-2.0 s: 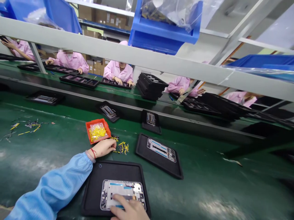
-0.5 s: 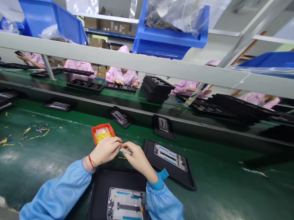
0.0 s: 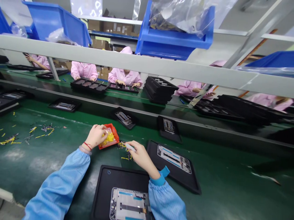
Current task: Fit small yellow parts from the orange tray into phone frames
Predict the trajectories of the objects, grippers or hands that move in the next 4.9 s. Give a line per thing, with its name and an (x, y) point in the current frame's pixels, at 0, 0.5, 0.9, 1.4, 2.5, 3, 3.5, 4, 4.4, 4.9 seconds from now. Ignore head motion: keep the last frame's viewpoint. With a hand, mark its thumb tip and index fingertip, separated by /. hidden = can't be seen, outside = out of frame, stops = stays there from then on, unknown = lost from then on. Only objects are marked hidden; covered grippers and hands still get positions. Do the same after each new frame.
silver tweezers: (130, 147) (129, 148) (131, 147) (129, 149) (137, 135) (147, 142) (148, 142) (158, 186) (154, 182) (154, 190)
small thin phone part: (107, 130) (122, 142) (122, 144) (123, 144) (114, 133) (126, 144) (126, 146) (139, 192) stops
left hand: (106, 134)/(106, 136) (119, 142)/(121, 142) (120, 142)/(119, 145) (120, 144)/(120, 147) (115, 129)/(112, 132) (126, 142)/(122, 143) (127, 145)/(124, 146) (133, 205)/(138, 196) (134, 190)/(136, 194) (135, 190)/(136, 195)
right hand: (130, 149)/(123, 147) (127, 149)/(126, 144) (126, 146)/(125, 148) (127, 149)/(122, 149) (143, 127)/(134, 135) (135, 143)/(143, 140) (135, 144)/(144, 142) (155, 198)/(153, 177) (147, 187)/(148, 177) (148, 191)/(147, 192)

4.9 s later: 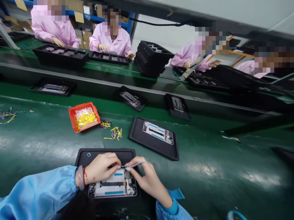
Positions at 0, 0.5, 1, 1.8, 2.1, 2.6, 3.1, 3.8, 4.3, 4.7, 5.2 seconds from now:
silver tweezers: (135, 164) (136, 166) (140, 167) (138, 168) (140, 168) (163, 164) (141, 166) (138, 172) (138, 176) (142, 169) (138, 169)
left hand: (118, 165)/(120, 169) (120, 168)/(121, 167) (118, 170)/(119, 171) (117, 171)/(119, 171) (118, 173)/(119, 171) (120, 174)/(121, 172) (120, 174)/(121, 173) (120, 174)/(121, 173) (120, 173)/(121, 174) (117, 169)/(117, 171) (116, 168)/(116, 171)
right hand: (129, 166)/(129, 166) (129, 168)/(131, 169) (132, 168)/(136, 168) (130, 170)/(134, 169) (132, 169)/(135, 167) (148, 163)/(159, 162) (133, 169)/(138, 164) (130, 173)/(132, 168) (129, 175)/(128, 170) (133, 172)/(138, 167) (129, 171)/(134, 166)

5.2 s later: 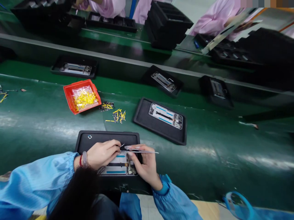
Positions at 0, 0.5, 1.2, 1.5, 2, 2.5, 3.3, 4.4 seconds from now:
silver tweezers: (141, 152) (138, 150) (138, 152) (138, 152) (141, 151) (140, 152) (144, 156) (148, 163)
small thin phone part: (122, 145) (123, 147) (120, 151) (120, 151) (120, 151) (120, 151) (123, 150) (123, 149)
left hand: (118, 150)/(118, 152) (117, 150)/(118, 152) (112, 155)/(117, 155) (113, 156)/(117, 155) (114, 153)/(118, 154) (114, 153)/(119, 154) (116, 154)/(119, 152) (119, 155)/(118, 157)
right hand: (131, 153)/(137, 149) (130, 152)/(133, 149) (128, 152)/(129, 151) (128, 153)/(129, 152) (132, 153)/(137, 150) (130, 154)/(133, 152) (133, 156)/(139, 154) (133, 156)/(133, 163)

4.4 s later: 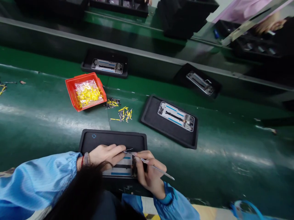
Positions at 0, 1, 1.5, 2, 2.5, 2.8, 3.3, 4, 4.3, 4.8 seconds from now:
silver tweezers: (155, 167) (151, 162) (149, 163) (144, 162) (162, 160) (151, 164) stops
left hand: (123, 154)/(122, 155) (117, 151)/(123, 150) (118, 155)/(122, 155) (119, 152)/(122, 152) (113, 148)/(123, 149) (116, 147)/(122, 150) (116, 147)/(123, 150) (117, 147)/(123, 149) (117, 146)/(122, 150) (117, 146)/(121, 150)
right hand: (138, 158)/(139, 167) (135, 157)/(139, 161) (133, 158)/(138, 164) (133, 157)/(135, 164) (161, 161)/(153, 152) (148, 161)/(146, 162) (142, 160)/(143, 161) (142, 163)/(143, 163) stops

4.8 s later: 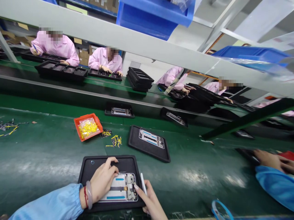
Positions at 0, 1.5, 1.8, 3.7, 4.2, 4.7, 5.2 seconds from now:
black tray with phone frame: (112, 183) (163, 125) (155, 118) hidden hidden (167, 121) (167, 121)
silver tweezers: (143, 183) (176, 132) hidden hidden hidden (107, 150) (96, 134)
left hand: (113, 172)/(116, 176) (109, 158)/(112, 151) (113, 161)/(116, 154) unknown
right hand: (135, 182)/(139, 188) (163, 124)/(166, 129) (150, 121)/(152, 121) unknown

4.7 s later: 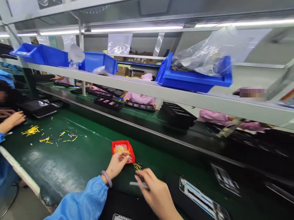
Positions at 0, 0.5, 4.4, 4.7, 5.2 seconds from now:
silver tweezers: (139, 185) (129, 162) hidden hidden hidden
left hand: (131, 156)/(130, 156) (126, 159)/(130, 159) (46, 104)/(42, 110) (51, 100)/(52, 102) unknown
right hand: (139, 173)/(134, 169) (133, 156)/(129, 154) unknown

